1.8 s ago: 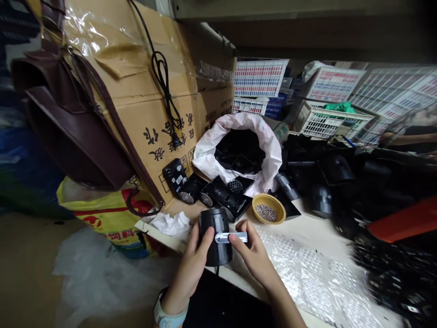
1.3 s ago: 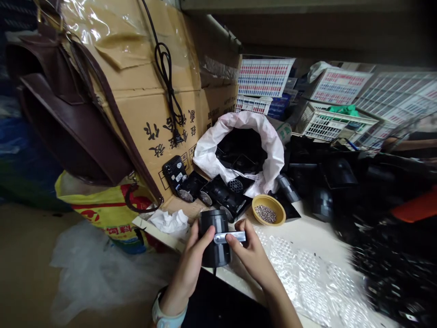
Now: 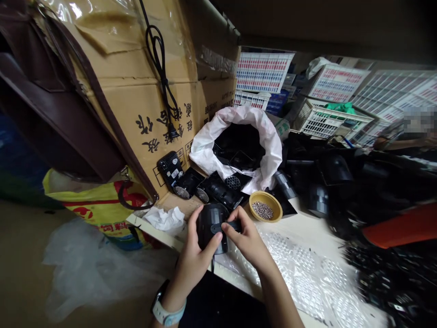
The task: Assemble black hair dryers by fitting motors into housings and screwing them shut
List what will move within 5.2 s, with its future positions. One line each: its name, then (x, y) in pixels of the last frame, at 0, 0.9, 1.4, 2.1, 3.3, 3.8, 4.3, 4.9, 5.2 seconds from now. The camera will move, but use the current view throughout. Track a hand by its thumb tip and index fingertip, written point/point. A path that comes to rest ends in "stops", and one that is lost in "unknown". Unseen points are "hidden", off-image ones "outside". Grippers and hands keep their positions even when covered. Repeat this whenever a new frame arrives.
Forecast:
orange electric screwdriver: (404, 229) (404, 229) (404, 229) (404, 229) (411, 200) (295, 229) (272, 219) (256, 204) (255, 193)
left hand: (216, 231)/(202, 209) (216, 231)/(216, 226) (217, 232)/(216, 226) (215, 234)/(211, 227) (217, 230)/(214, 229) (219, 231)/(215, 231) (218, 231)/(215, 230) (218, 233)/(216, 228) (218, 234)/(215, 225)
right hand: (224, 224)/(231, 225) (262, 208)/(260, 211) (215, 226)/(216, 230) (215, 229)/(217, 229) (358, 199)/(370, 201) (250, 211)/(268, 208) (244, 208)/(260, 204) (232, 200)/(244, 198) (223, 197)/(233, 193)

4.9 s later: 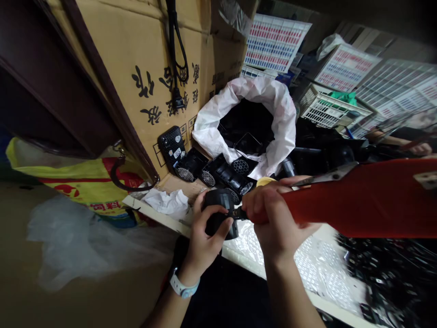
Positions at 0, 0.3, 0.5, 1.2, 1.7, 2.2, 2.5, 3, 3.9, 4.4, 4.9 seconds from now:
black hair dryer housing with handle: (220, 213) (220, 213) (219, 214) (216, 205) (224, 217) (224, 215) (224, 216) (224, 215) (223, 216) (223, 216) (221, 212)
orange electric screwdriver: hidden (340, 182) (324, 164) hidden hidden hidden hidden hidden hidden hidden outside
left hand: (229, 218)/(226, 213) (229, 219)/(226, 210) (229, 219)/(226, 209) (202, 205)/(194, 193) (215, 218)/(219, 199) (218, 216)/(223, 210) (219, 217)/(223, 213) (220, 217)/(223, 214) (220, 218)/(223, 213) (218, 219)/(225, 215) (213, 212)/(220, 207)
right hand: (264, 187)/(284, 185) (249, 182)/(261, 178) (240, 184)/(255, 178) (298, 220)/(381, 205) (220, 248)/(232, 183) (251, 192)/(248, 185) (257, 193)/(260, 196) (258, 194)/(262, 197) (229, 214)/(228, 216) (224, 218)/(231, 216) (418, 173)/outside

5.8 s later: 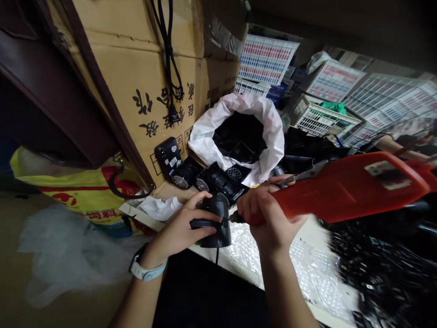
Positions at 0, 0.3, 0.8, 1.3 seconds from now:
left hand: (216, 229)/(220, 222) (215, 229)/(219, 221) (214, 227)/(218, 215) (213, 229)/(210, 218)
right hand: (257, 188)/(274, 185) (249, 186)/(264, 181) (241, 188)/(254, 188) (229, 191)/(243, 186)

